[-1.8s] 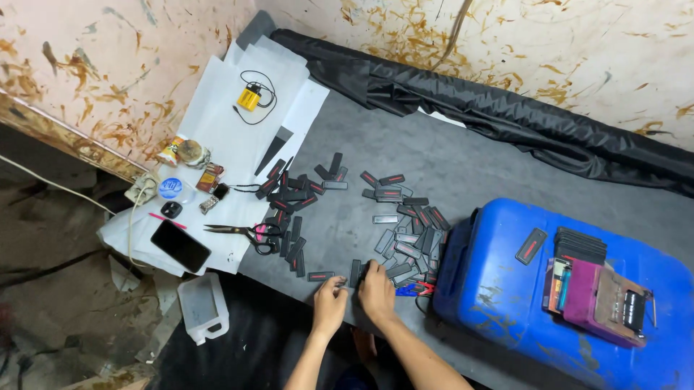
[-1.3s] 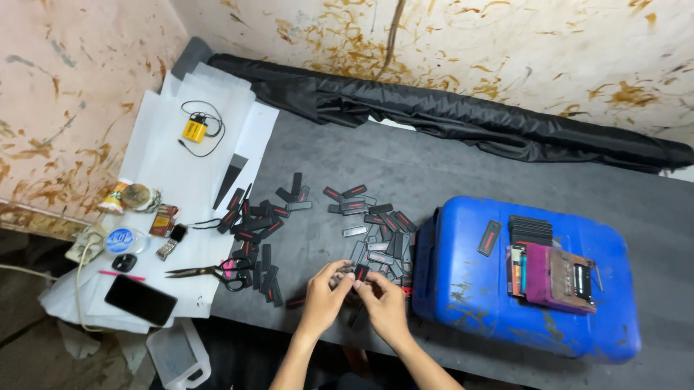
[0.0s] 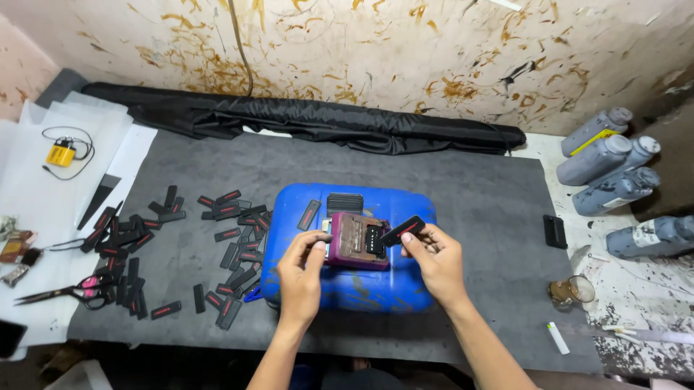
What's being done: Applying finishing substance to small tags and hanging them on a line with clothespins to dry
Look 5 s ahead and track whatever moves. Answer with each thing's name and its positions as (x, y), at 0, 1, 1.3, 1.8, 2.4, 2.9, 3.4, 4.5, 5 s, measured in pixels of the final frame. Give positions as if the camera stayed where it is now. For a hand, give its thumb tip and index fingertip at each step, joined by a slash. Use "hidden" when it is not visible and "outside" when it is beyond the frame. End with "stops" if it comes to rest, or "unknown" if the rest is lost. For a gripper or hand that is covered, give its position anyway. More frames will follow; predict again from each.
black tag with red lettering: (402, 230) (379, 231) (379, 231) (377, 232) (383, 233) (386, 235) (389, 233) (373, 232) (377, 236)
left hand: (320, 248)/(329, 239) (308, 267)/(309, 258) (331, 234)/(338, 231) (311, 241)/(318, 235) (313, 239)/(319, 231) (313, 236)/(318, 227) (314, 230)/(319, 222) (290, 234)/(293, 225) (289, 230)/(294, 220)
right hand: (407, 239)/(404, 234) (387, 238)/(387, 233) (385, 231)/(385, 234) (384, 233)/(383, 235) (390, 235)/(389, 237) (393, 236)/(393, 237) (393, 235)/(392, 236) (382, 239)/(380, 232) (387, 242)/(386, 235)

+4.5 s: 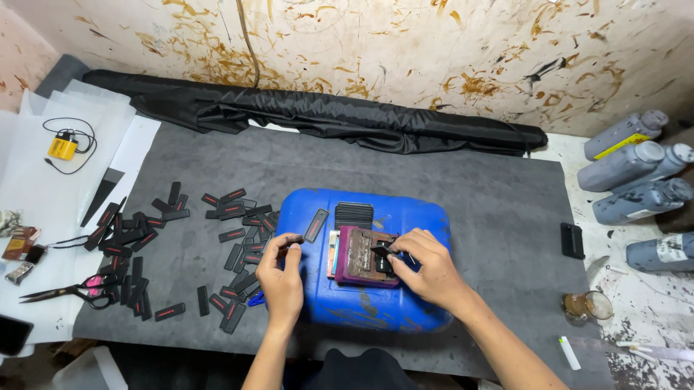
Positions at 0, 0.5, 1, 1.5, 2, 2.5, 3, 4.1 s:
black tag with red lettering: (384, 251) (388, 256) (400, 260) (403, 260) (404, 261) (420, 289) (418, 301) (418, 292)
left hand: (296, 249)/(299, 239) (296, 244)/(301, 233) (295, 251)/(299, 240) (293, 256)/(297, 245) (292, 258)/(295, 247) (368, 278)/(368, 253) (403, 306)/(400, 293) (399, 308)/(394, 298)
right hand: (394, 259)/(392, 251) (399, 262)/(398, 255) (413, 264)/(413, 258) (414, 264)/(414, 257) (416, 264)/(415, 259) (427, 289)/(423, 291) (421, 310)/(419, 302) (414, 305)/(412, 297)

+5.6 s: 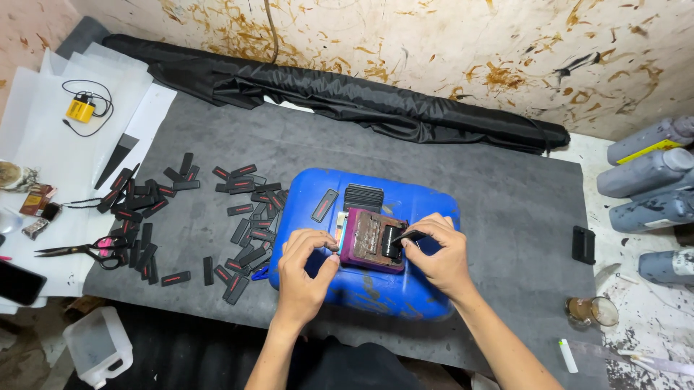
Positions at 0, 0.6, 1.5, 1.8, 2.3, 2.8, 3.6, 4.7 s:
black tag with red lettering: (407, 235) (408, 236) (403, 239) (409, 242) (412, 244) (443, 271) (439, 292) (437, 297)
left hand: (336, 261)/(334, 249) (337, 261)/(336, 249) (333, 259)/(331, 250) (334, 260)/(332, 251) (333, 264)/(333, 253) (384, 287)/(381, 266) (427, 304)/(428, 294) (427, 314)/(425, 301)
right hand: (406, 245)/(406, 239) (406, 246)/(407, 237) (403, 244)/(405, 238) (411, 248)/(414, 242) (416, 249)/(419, 245) (440, 277)/(441, 278) (436, 299)/(434, 296) (431, 306)/(431, 297)

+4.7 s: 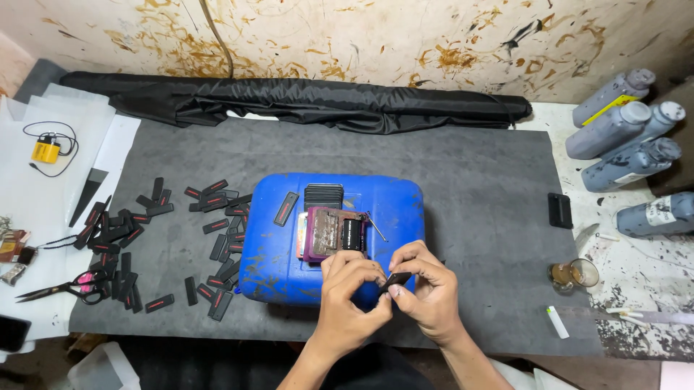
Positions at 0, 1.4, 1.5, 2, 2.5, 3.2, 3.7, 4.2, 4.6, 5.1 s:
black tag with red lettering: (396, 281) (395, 291) (393, 290) (333, 260) (327, 260) (332, 262) stops
thin applicator stick: (376, 229) (376, 229) (376, 229) (376, 229) (385, 251) (359, 268) (364, 266) (359, 268) (364, 272) (355, 278)
left hand: (388, 298)/(383, 286) (375, 299)/(372, 288) (376, 298)/(375, 285) (328, 274)/(321, 265) (330, 267)/(320, 261) (335, 271)/(325, 269) stops
right hand: (392, 290)/(391, 281) (391, 302)/(391, 289) (388, 300)/(389, 291) (388, 245)/(392, 223) (383, 258)/(383, 252) (363, 275)/(363, 270) (369, 273)/(369, 267) (364, 275)/(365, 270) (371, 278)/(370, 273) (362, 285)/(363, 278)

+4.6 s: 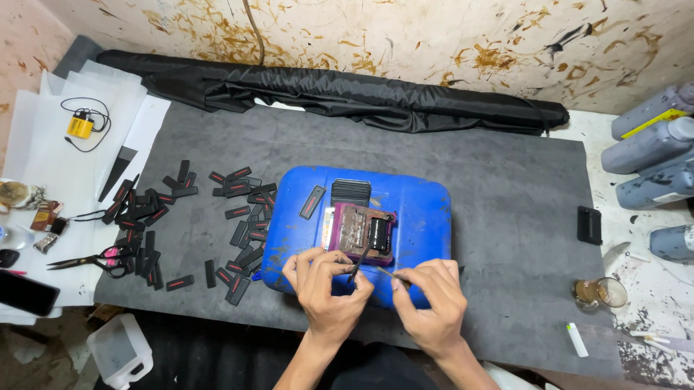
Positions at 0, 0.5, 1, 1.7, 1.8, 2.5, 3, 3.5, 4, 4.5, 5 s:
thin applicator stick: (391, 275) (382, 281) (394, 267) (410, 243) (402, 241) (387, 265) (391, 264) (388, 270) (388, 269) (393, 260) (415, 240)
right hand: (397, 282)/(398, 277) (388, 288)/(390, 282) (397, 274)/(398, 268) (413, 249)/(414, 244) (409, 249)/(409, 244) (392, 274)/(394, 266) (394, 272)/(397, 266) (393, 277)/(393, 271) (394, 277)/(395, 271) (398, 267)/(398, 263) (422, 249)/(424, 243)

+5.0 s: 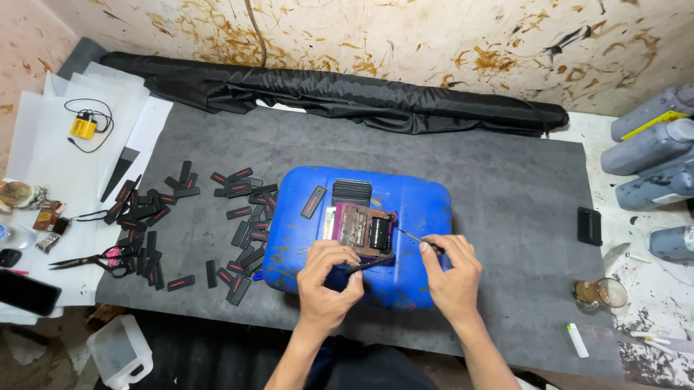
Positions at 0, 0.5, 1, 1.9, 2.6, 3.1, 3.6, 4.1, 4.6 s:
black tag with red lettering: (371, 263) (357, 280) (359, 280) (355, 282) (356, 282) (357, 283) (363, 246) (360, 255) (361, 256)
thin applicator stick: (415, 238) (408, 248) (382, 275) (382, 283) (381, 282) (384, 285) (425, 252) (389, 265) (405, 251)
left hand: (359, 276)/(356, 266) (339, 280)/(340, 272) (349, 278)/(350, 271) (345, 276)/(347, 272) (345, 278)/(348, 273) (345, 279)/(349, 274) (349, 256)/(343, 248) (361, 262)/(355, 253) (361, 261)/(353, 254)
right hand: (422, 248)/(424, 242) (418, 257)/(419, 249) (395, 278)/(391, 276) (393, 285)/(392, 281) (393, 283)/(391, 278) (396, 286)/(395, 283) (432, 272)/(433, 261) (393, 275)/(396, 269) (408, 261)/(409, 254)

